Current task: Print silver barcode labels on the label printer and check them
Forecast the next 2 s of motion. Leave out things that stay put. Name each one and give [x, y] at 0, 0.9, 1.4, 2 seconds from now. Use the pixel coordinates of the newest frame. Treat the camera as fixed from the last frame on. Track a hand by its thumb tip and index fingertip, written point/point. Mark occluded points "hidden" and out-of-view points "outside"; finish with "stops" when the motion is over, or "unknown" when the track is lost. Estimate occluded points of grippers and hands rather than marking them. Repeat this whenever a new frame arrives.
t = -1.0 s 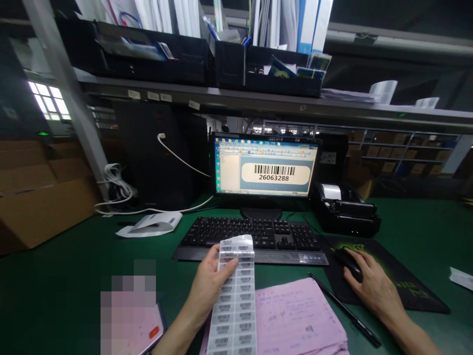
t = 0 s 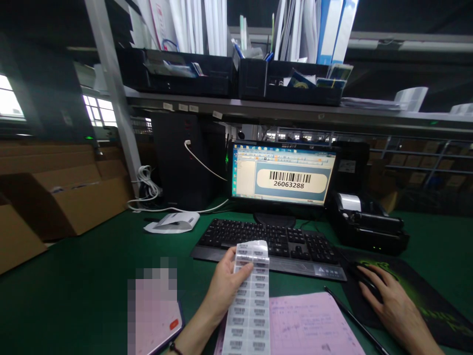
right hand: [361, 287]/[358, 267] [367, 283]/[368, 265] [369, 285]/[367, 269] [369, 286]/[366, 270]

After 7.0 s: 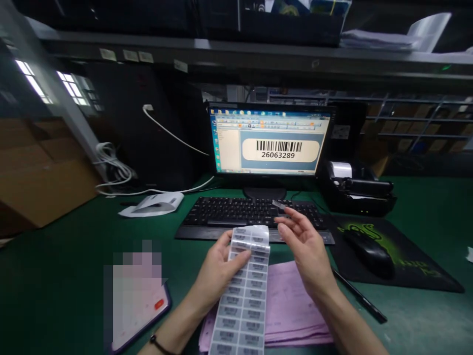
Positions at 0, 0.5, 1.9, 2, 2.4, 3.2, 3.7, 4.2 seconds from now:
long strip of silver barcode labels: [245, 292] [248, 295] [255, 304] [255, 304] [256, 303] [256, 305] [254, 311] [256, 315]
small silver barcode label: [279, 205] [278, 219] [267, 222] [268, 222] [272, 220] [271, 224] [270, 225] [271, 231]
left hand: [252, 251]/[246, 238] [258, 257]/[251, 242] [256, 271]/[271, 259] [256, 272]/[272, 259] [258, 270]/[270, 259] [258, 273]/[274, 261] [257, 273]/[273, 260] [258, 280]/[275, 267]
right hand: [279, 224]/[284, 211] [272, 231]/[280, 220] [272, 249]/[270, 223] [273, 249]/[270, 223] [275, 246]/[277, 224] [275, 250]/[273, 226] [272, 253]/[272, 228] [273, 256]/[277, 233]

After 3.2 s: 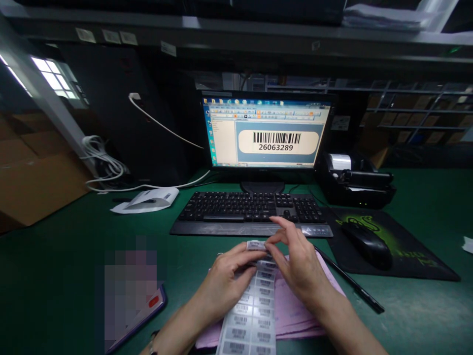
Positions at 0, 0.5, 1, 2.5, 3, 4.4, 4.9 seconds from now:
long strip of silver barcode labels: [253, 300] [251, 305] [254, 310] [252, 305] [259, 277] [255, 294] [255, 292]
small silver barcode label: [268, 218] [267, 219] [269, 224] [292, 204] [174, 301] [263, 235] [263, 234]
small blank silver label: hidden hidden hidden [278, 234] [198, 301] [202, 294] [201, 294]
left hand: [256, 267]/[272, 255] [255, 267]/[271, 254] [256, 275]/[273, 261] [253, 265]/[267, 252] [250, 266]/[263, 250] [253, 259]/[260, 242] [254, 260]/[259, 237]
right hand: [273, 244]/[270, 219] [270, 247]/[270, 222] [271, 250]/[275, 226] [289, 228]/[298, 214] [205, 344]/[169, 330] [271, 229]/[273, 238] [271, 230]/[275, 237]

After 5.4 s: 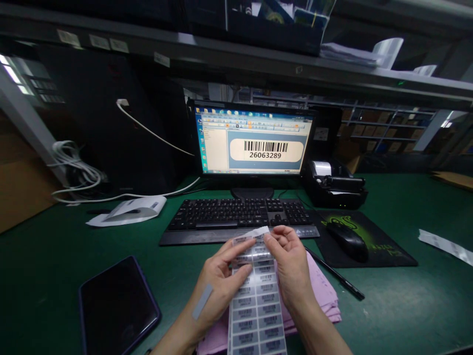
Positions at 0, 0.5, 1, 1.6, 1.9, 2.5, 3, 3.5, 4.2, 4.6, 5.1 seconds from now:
left hand: [253, 264]/[257, 240] [252, 263]/[256, 242] [252, 263]/[257, 243] [254, 261]/[254, 241] [256, 263]/[253, 244] [254, 262]/[253, 248] [253, 261]/[257, 250] [253, 261]/[257, 248] [253, 262]/[257, 244] [252, 260]/[257, 243] [251, 262]/[256, 248]
right hand: [266, 234]/[274, 232] [274, 234]/[274, 228] [268, 235]/[266, 231] [269, 236]/[269, 237] [271, 237]/[271, 239] [273, 235]/[274, 241] [267, 237]/[269, 243] stops

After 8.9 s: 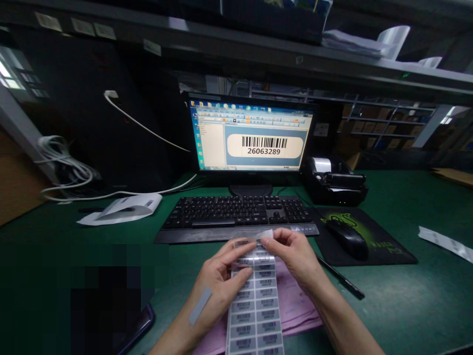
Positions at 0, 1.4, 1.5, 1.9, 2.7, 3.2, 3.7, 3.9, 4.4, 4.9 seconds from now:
long strip of silver barcode labels: [254, 295] [259, 301] [259, 302] [256, 304] [253, 308] stops
small blank silver label: [200, 305] [206, 303] [206, 302] [206, 296] stops
left hand: [252, 268]/[258, 246] [259, 276]/[261, 270] [259, 276]/[262, 265] [255, 273]/[262, 251] [252, 269]/[252, 250] [250, 264]/[238, 247] [252, 265]/[238, 243] [254, 267]/[239, 229] stops
right hand: [260, 240]/[264, 244] [258, 250]/[255, 255] [259, 249]/[257, 255] [278, 224]/[271, 232] [259, 255]/[263, 263] [279, 262]/[274, 258] [278, 261]/[272, 257] [279, 260]/[273, 255] [275, 263]/[267, 254] [272, 267]/[265, 260]

